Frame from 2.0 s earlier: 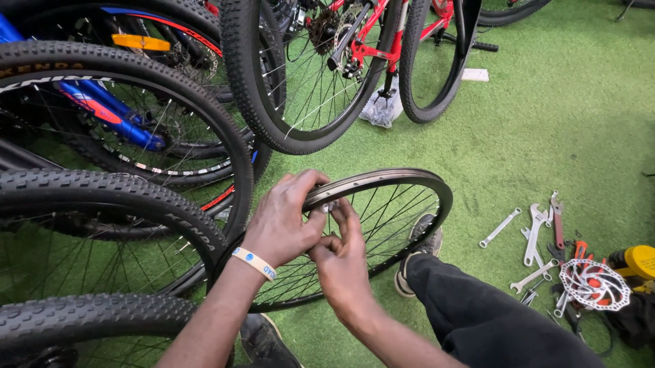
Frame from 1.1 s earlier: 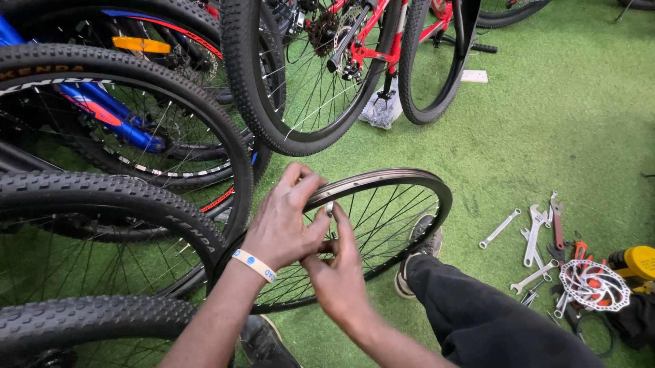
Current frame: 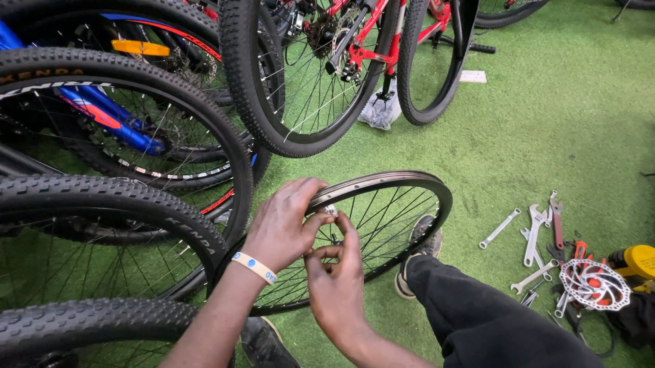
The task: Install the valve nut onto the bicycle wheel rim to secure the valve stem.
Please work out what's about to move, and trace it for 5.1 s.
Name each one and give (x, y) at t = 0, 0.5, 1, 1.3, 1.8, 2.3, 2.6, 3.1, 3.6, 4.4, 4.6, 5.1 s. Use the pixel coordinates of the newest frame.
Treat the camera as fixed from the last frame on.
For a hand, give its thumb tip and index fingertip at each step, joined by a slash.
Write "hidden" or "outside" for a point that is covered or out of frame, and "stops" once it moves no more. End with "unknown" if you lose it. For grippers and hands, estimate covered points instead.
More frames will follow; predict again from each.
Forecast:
left hand: (329, 213)/(325, 191) (321, 214)/(326, 187) (331, 213)/(327, 194) (337, 207)/(318, 194) (319, 217)/(320, 194) (329, 214)/(330, 190) (327, 218)/(329, 193) (325, 215)/(324, 193) (322, 221)/(324, 200) (336, 211)/(316, 205) (335, 210)/(315, 207) (316, 216)/(323, 190)
right hand: (311, 256)/(340, 211) (301, 250)/(334, 204) (292, 267)/(340, 212) (302, 264)/(345, 206) (296, 257)/(335, 202) (296, 259)/(342, 206) (305, 267)/(340, 219) (297, 266)/(342, 204) (305, 252)/(338, 202) (295, 271)/(329, 222) (301, 265)/(336, 215) (308, 254)/(332, 207)

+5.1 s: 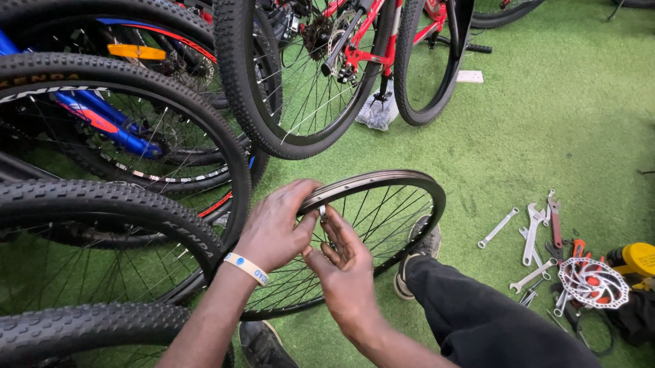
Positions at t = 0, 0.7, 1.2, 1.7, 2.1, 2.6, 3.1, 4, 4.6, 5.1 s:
black spoked bicycle wheel without tire: (327, 245) (330, 246) (331, 246) (330, 245) (325, 244) (320, 244) (321, 246) (317, 254) (302, 236) (304, 236)
small round silver spoke wrench: (322, 212) (327, 216) (325, 215) (329, 223) (337, 217) (343, 208) (342, 208) (333, 210) (302, 192) (291, 191)
left hand: (313, 215)/(319, 189) (318, 222)/(321, 198) (319, 218)/(318, 199) (325, 212)/(318, 202) (333, 205)/(315, 206) (324, 209)/(319, 190) (330, 210)/(317, 194) (320, 209)/(320, 188) (289, 190)/(287, 175) (277, 189)/(283, 171)
right hand: (305, 253)/(329, 206) (312, 248)/(337, 206) (323, 232)/(326, 209) (325, 231)/(327, 219) (335, 230)/(334, 223) (349, 203)/(347, 189) (348, 205)/(342, 192) (342, 207)/(334, 197) (314, 185)/(293, 186) (277, 209)/(295, 179)

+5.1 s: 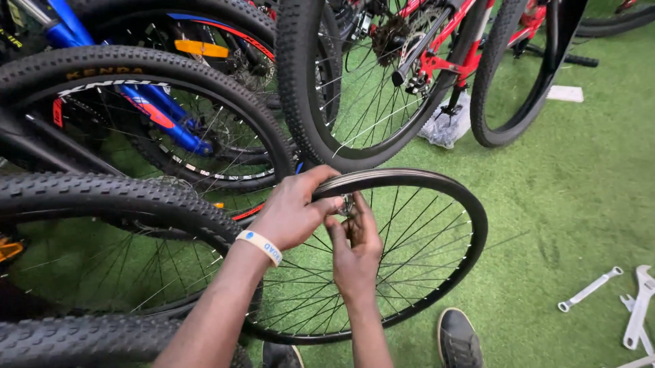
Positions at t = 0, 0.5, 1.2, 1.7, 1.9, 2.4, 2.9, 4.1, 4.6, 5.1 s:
black spoked bicycle wheel without tire: (358, 256) (353, 255) (364, 242) (352, 242) (353, 241) (350, 238) (348, 240) (352, 240) (361, 239) (355, 240)
left hand: (336, 203)/(344, 185) (351, 201)/(356, 179) (343, 198)/(349, 179) (336, 202)/(350, 176) (339, 203)/(356, 175) (348, 199)/(343, 178) (346, 193)/(337, 177) (339, 203)/(349, 174) (329, 207)/(340, 181) (348, 200)/(350, 178)
right hand: (331, 222)/(353, 193) (366, 209)/(374, 199) (340, 218)/(362, 193) (366, 206)/(369, 198) (360, 209)/(367, 197) (346, 217)/(354, 197) (334, 216)/(355, 191) (354, 202)/(336, 194) (334, 220)/(358, 198) (359, 213)/(361, 195)

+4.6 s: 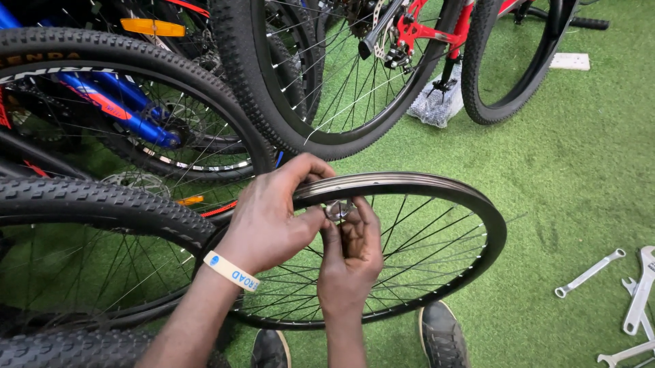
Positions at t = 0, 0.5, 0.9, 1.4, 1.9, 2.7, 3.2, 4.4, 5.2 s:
black spoked bicycle wheel without tire: (355, 250) (346, 252) (347, 251) (348, 252) (343, 254) stops
small round silver spoke wrench: (339, 211) (351, 205) (350, 208) (343, 209) (345, 204) (345, 206) (339, 204) (344, 202) (346, 204)
left hand: (315, 213)/(329, 181) (337, 205)/(339, 178) (332, 208)/(331, 182) (328, 211)/(335, 183) (330, 206)/(335, 177) stops
right hand: (327, 224)/(354, 198) (353, 218)/(357, 194) (374, 224)/(338, 211) (340, 227)/(355, 199) (355, 209)/(360, 202) (355, 208)/(335, 202) (346, 212)/(332, 201) (354, 204)/(361, 196) (342, 221)/(348, 194)

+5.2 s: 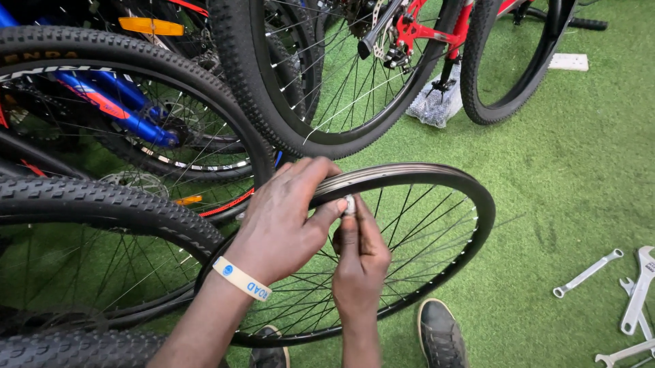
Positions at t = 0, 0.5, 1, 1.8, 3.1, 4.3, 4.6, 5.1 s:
small round silver spoke wrench: (349, 204) (347, 205) (347, 207) (343, 201) (371, 202) (368, 199) (366, 199) (351, 216)
left hand: (338, 203)/(335, 180) (340, 209)/(335, 180) (336, 206)/(331, 178) (336, 210)/(328, 175) (340, 185)/(320, 193) (339, 185)/(315, 196) (335, 187)/(316, 201) (355, 196)/(345, 195)
right hand: (345, 221)/(351, 194) (366, 205)/(349, 199) (338, 224)/(352, 196) (352, 208)/(353, 192) (353, 212)/(385, 192) (350, 209)/(381, 190) (367, 211)/(369, 193) (359, 213)/(341, 196)

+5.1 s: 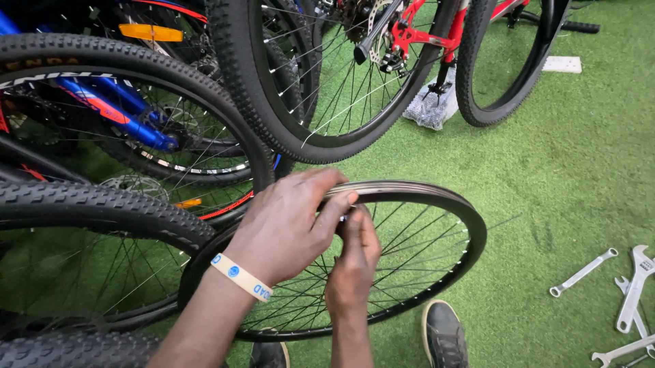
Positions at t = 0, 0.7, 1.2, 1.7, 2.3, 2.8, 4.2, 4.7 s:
black spoked bicycle wheel without tire: (334, 260) (328, 261) (331, 259) (331, 256) (353, 261) (357, 257) (353, 260) (352, 259)
left hand: (349, 194)/(340, 194) (344, 187)/(334, 192) (345, 190)/(342, 184) (347, 187)/(341, 184) (334, 187)/(331, 182) (341, 187)/(338, 182) (339, 188)/(335, 175) (335, 186)/(334, 179)
right hand: (354, 211)/(336, 195) (351, 211)/(359, 198) (328, 221)/(344, 196) (332, 220)/(358, 197) (349, 204)/(351, 196) (325, 221)/(353, 198) (349, 203)/(348, 190) (326, 221)/(349, 196)

